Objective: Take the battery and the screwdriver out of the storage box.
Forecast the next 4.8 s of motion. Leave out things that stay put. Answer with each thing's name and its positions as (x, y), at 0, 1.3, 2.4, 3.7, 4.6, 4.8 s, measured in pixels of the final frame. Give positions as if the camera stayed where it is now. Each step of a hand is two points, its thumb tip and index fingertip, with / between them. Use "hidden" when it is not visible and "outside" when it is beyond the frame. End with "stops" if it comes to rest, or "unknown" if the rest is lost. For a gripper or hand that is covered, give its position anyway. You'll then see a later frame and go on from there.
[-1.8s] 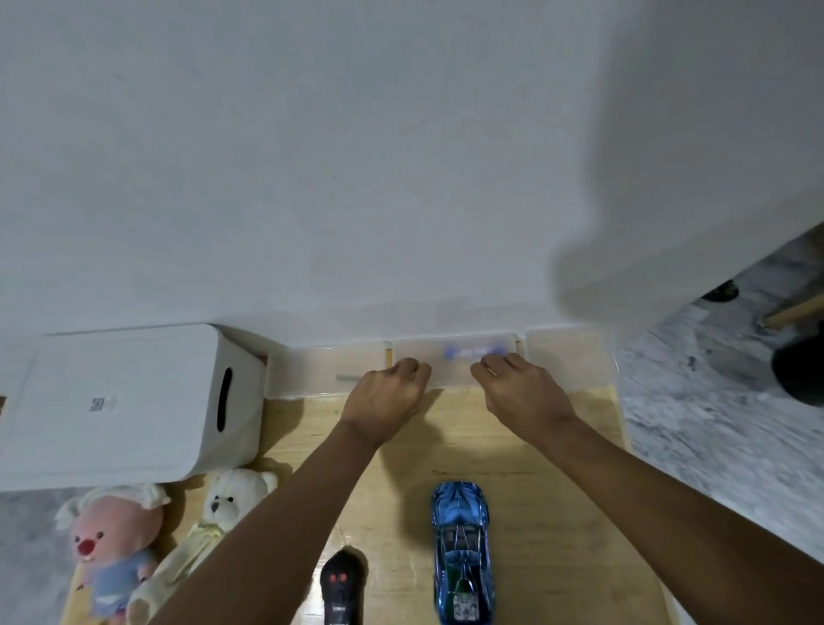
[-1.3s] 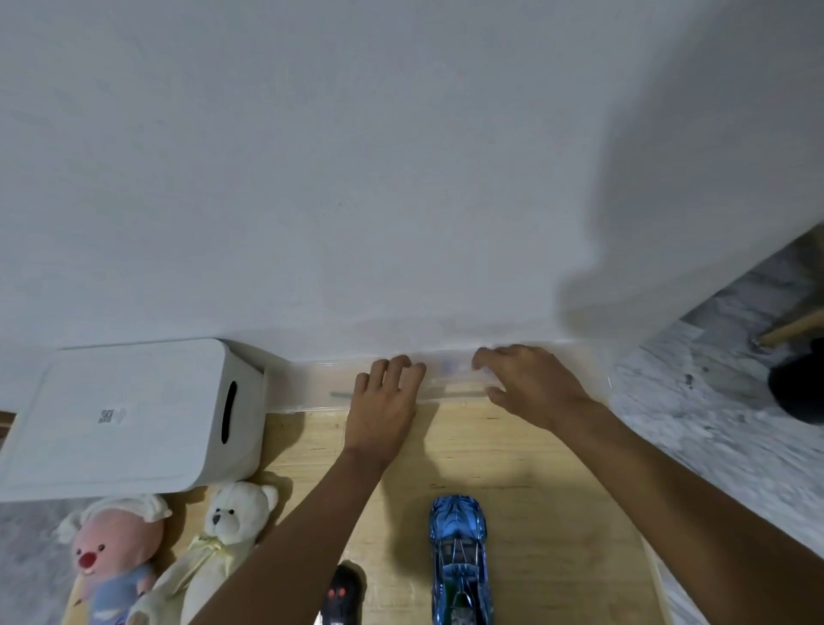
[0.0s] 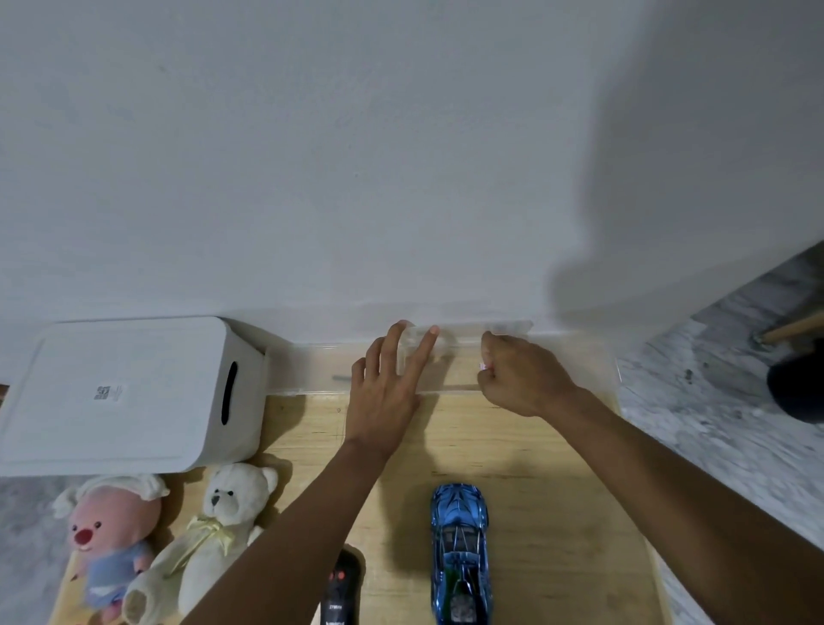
bunch of blue and white batteries: hidden hidden (462, 419) (469, 418) (477, 412) (477, 412)
left hand: (406, 402)/(422, 326) (408, 402)/(424, 326) (406, 402)/(423, 327) (417, 399)/(425, 327) (410, 403)/(423, 331) (420, 413)/(423, 351)
right hand: (490, 371)/(492, 367) (490, 363)/(494, 352) (460, 411)/(466, 407) (490, 455)/(462, 427) (514, 362)/(514, 324) (516, 370)/(510, 350)

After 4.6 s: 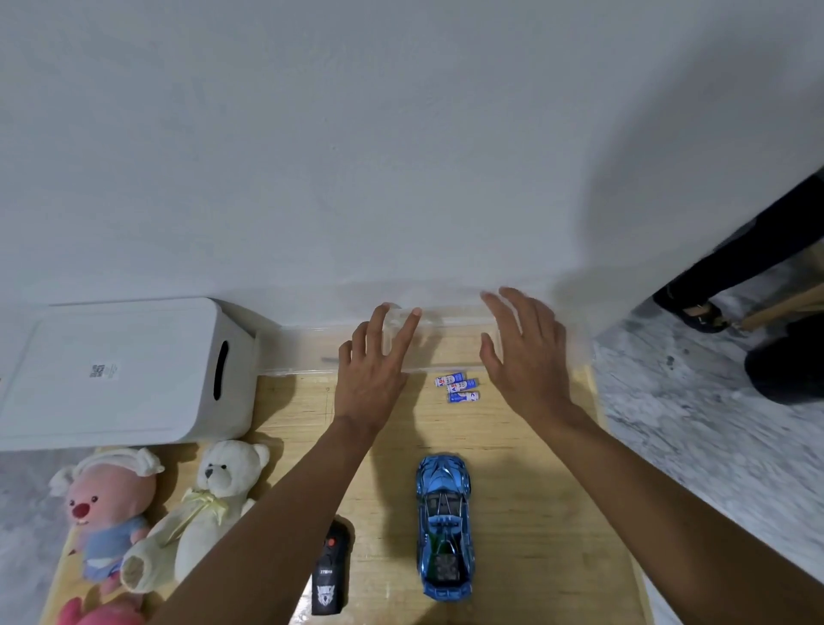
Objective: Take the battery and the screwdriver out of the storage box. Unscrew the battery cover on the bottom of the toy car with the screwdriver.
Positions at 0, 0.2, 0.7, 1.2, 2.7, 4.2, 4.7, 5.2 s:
long clear plastic box with lid: (449, 334) (448, 339) (437, 349) stops
left hand: (396, 381)/(406, 309) (405, 389)/(406, 329) (395, 397)/(404, 361) (294, 377)/(293, 333) (304, 380)/(292, 345) (308, 375)/(284, 312) (312, 379)/(282, 320) (314, 408)/(286, 348)
right hand: (491, 336)/(491, 300) (494, 344)/(489, 326) (488, 370)/(479, 362) (368, 363)/(351, 343) (338, 353)/(340, 331) (335, 364)/(332, 358) (343, 341)/(343, 314) (349, 365)/(348, 343)

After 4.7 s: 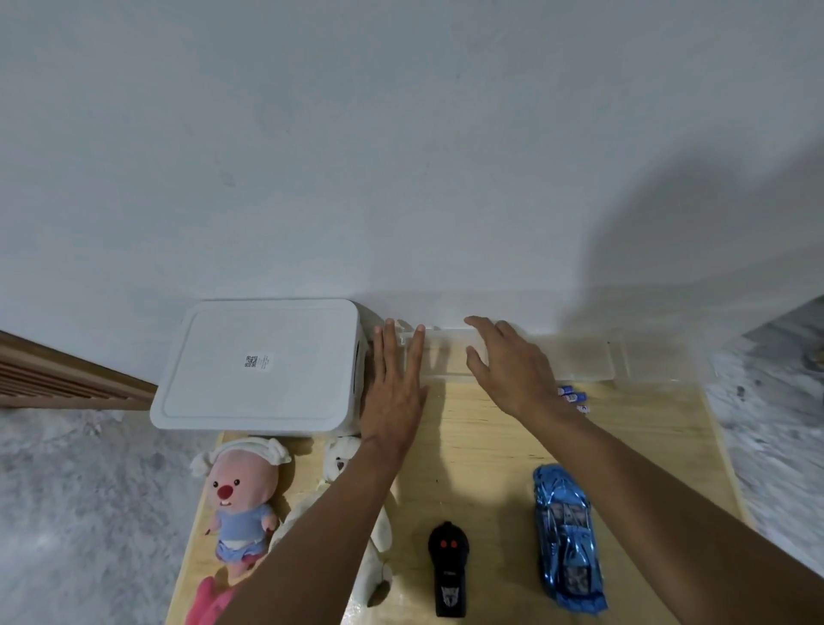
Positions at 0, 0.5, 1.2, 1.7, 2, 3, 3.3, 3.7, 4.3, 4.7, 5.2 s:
blue toy car: (568, 537) (568, 537) (564, 528) (576, 517) (582, 489) (602, 483) (599, 479) (595, 480) (587, 474) stops
small black screwdriver: hidden hidden (634, 537) (661, 524) (677, 522) (685, 481) (676, 456) (685, 460) (674, 466) (676, 461) (673, 459)
black battery cover: hidden hidden hidden hidden hidden (621, 502) (617, 496) (611, 495) (605, 489) (612, 489) (606, 483)
long clear plastic box with lid: (447, 349) (440, 356) (439, 368) stops
left hand: (431, 383)/(414, 323) (431, 411)/(415, 351) (566, 549)/(560, 492) (596, 532)/(577, 497) (584, 491)/(586, 465) (636, 537)/(607, 466) (638, 535)/(600, 463) (632, 533)/(595, 466) (624, 525)/(589, 461) (633, 524)/(593, 461) (628, 519)/(589, 457)
right hand: (473, 346)/(470, 321) (475, 370)/(471, 349) (591, 540)/(587, 503) (612, 526)/(609, 497) (620, 510)/(616, 470) (664, 473)/(676, 455) (675, 447)/(657, 437) (662, 445)/(675, 437) (648, 451)/(657, 447) (651, 441)/(648, 430) (649, 437)/(640, 426)

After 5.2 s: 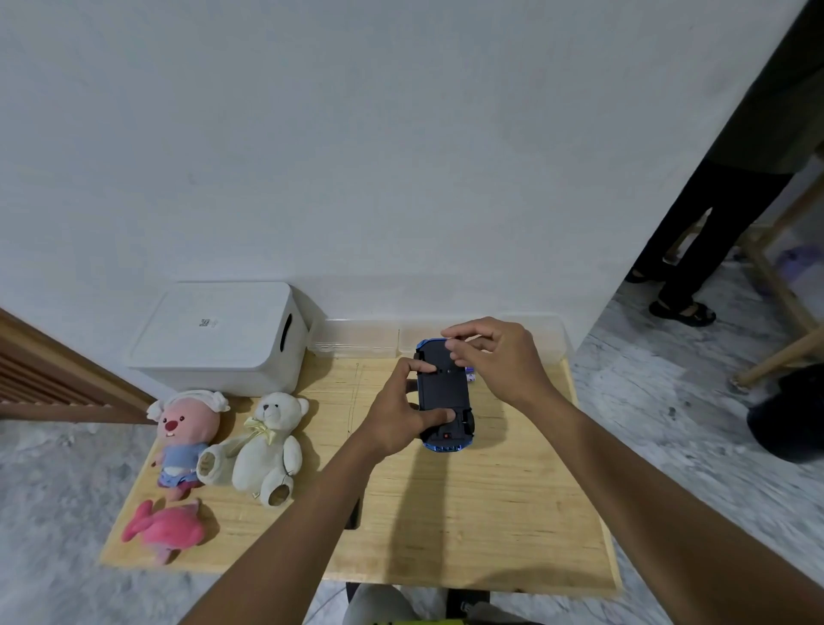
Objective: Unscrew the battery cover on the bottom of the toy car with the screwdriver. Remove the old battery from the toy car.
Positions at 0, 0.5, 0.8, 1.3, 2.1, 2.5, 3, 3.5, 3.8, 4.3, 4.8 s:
blue toy car: (443, 394) (443, 392) (442, 391) (439, 392) (437, 398) (426, 401) (411, 415) (418, 410) (420, 408) (429, 407) (428, 424)
small black screwdriver: (453, 345) (452, 345) (451, 344) (449, 343) (447, 349) (479, 378) (465, 447) stops
black battery cover: (442, 390) (441, 386) (438, 383) (431, 381) (428, 388) (416, 390) (396, 392) (399, 387) (402, 385) (412, 382) (508, 434)
left hand: (453, 414)/(432, 374) (452, 411)/(431, 371) (451, 410)/(431, 371) (449, 411)/(429, 371) (445, 417)/(427, 377) (433, 420)/(416, 381) (416, 436)/(402, 395) (421, 433)/(412, 390) (421, 436)/(415, 379) (427, 437)/(422, 375) (427, 457)/(421, 387)
right hand: (452, 342)/(447, 335) (451, 342)/(452, 337) (450, 340)/(449, 334) (448, 342)/(444, 334) (449, 350)/(442, 340) (477, 378)/(474, 364) (464, 440)/(459, 428) (431, 424)/(431, 390) (431, 423)/(433, 387) (431, 420)/(430, 384) (513, 467)/(513, 435)

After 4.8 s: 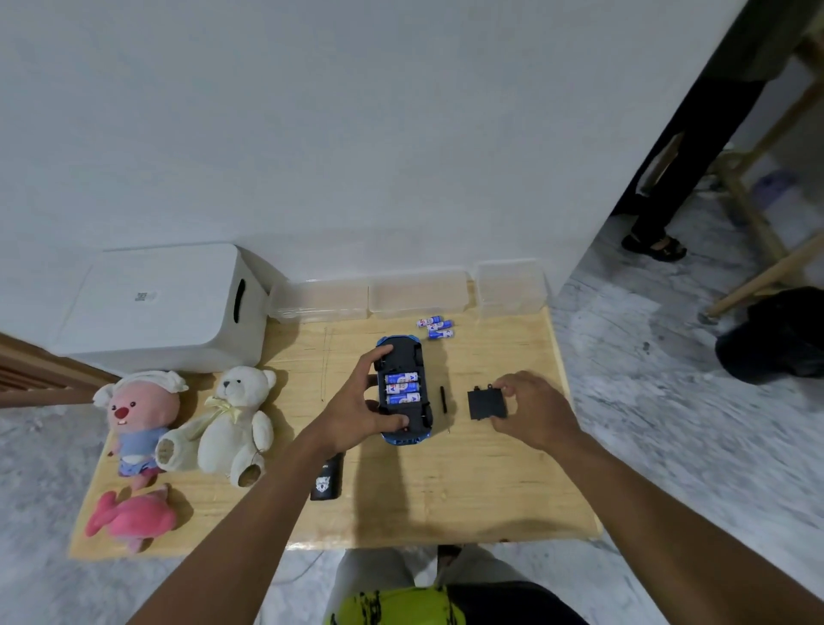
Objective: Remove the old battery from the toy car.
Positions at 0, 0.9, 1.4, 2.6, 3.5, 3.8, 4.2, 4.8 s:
blue toy car: (403, 389) (413, 380) (409, 372) (409, 376) (408, 381) (405, 376) (399, 369) (398, 361)
blue and white battery: (402, 378) (411, 372) (411, 362) hidden hidden hidden hidden hidden
blue and white battery: (403, 388) (408, 382) (405, 375) (412, 375) (419, 353) hidden hidden hidden
blue and white battery: (404, 398) (412, 393) (409, 385) hidden (407, 392) (405, 387) (403, 381) (406, 375)
left hand: (405, 423)/(393, 350) (422, 421)/(401, 347) (429, 414)/(403, 341) (422, 425)/(396, 343) (415, 425)/(393, 346) (412, 422)/(388, 343) (419, 421)/(384, 336) (421, 415)/(384, 335)
right hand: (495, 423)/(493, 390) (416, 368)/(426, 366) (408, 365)/(419, 359) (399, 378)/(418, 365) (412, 356)/(418, 354) (441, 354)/(445, 377) (401, 381)/(420, 376) (398, 377)/(404, 376)

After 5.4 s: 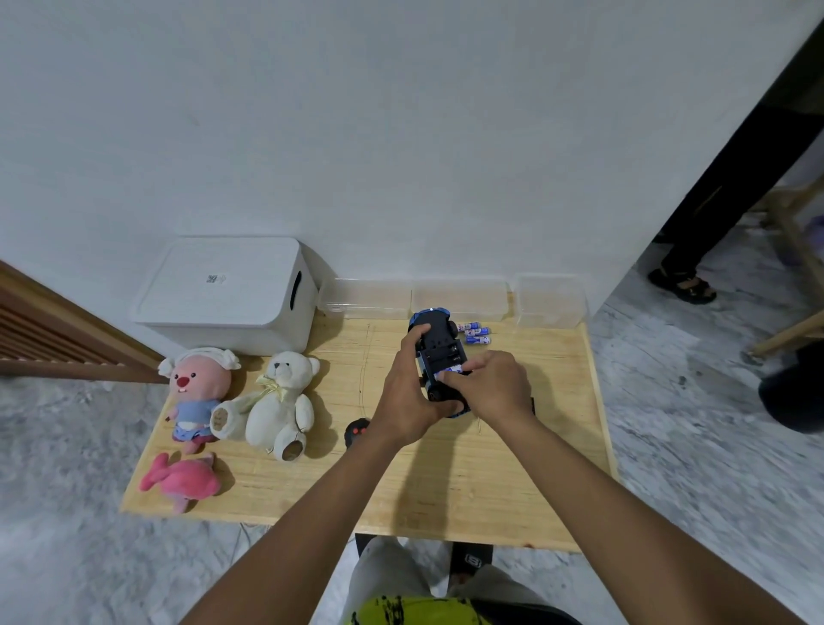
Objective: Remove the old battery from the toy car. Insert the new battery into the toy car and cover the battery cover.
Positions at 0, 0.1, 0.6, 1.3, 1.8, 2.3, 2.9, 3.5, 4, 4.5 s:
blue toy car: (440, 361) (439, 360) (437, 358) (446, 364) (431, 386) (422, 373) stops
blue and white battery: (448, 371) (448, 370) (443, 360) (505, 354) (496, 377) (554, 340) (586, 314) (588, 317) (591, 317) (594, 317)
small clear plastic box lid: (548, 295) (548, 295) (548, 295) (548, 295) (548, 295) (548, 295) (559, 295) (557, 296) (561, 295) (563, 282)
left hand: (458, 408)/(429, 330) (458, 408)/(429, 330) (456, 404)/(426, 325) (451, 405)/(434, 328) (423, 423)/(423, 351) (462, 338)/(459, 284) (537, 327)/(540, 283) (534, 321)/(537, 280) (542, 309)/(538, 279) (542, 287)/(540, 268)
right hand: (438, 370)/(459, 368) (440, 369)/(461, 367) (446, 355)/(449, 344) (485, 348)/(473, 354) (477, 373)/(467, 373) (526, 344)/(530, 327) (565, 320)/(570, 276) (561, 315)/(571, 282) (564, 317)/(573, 284) (564, 318)/(596, 271)

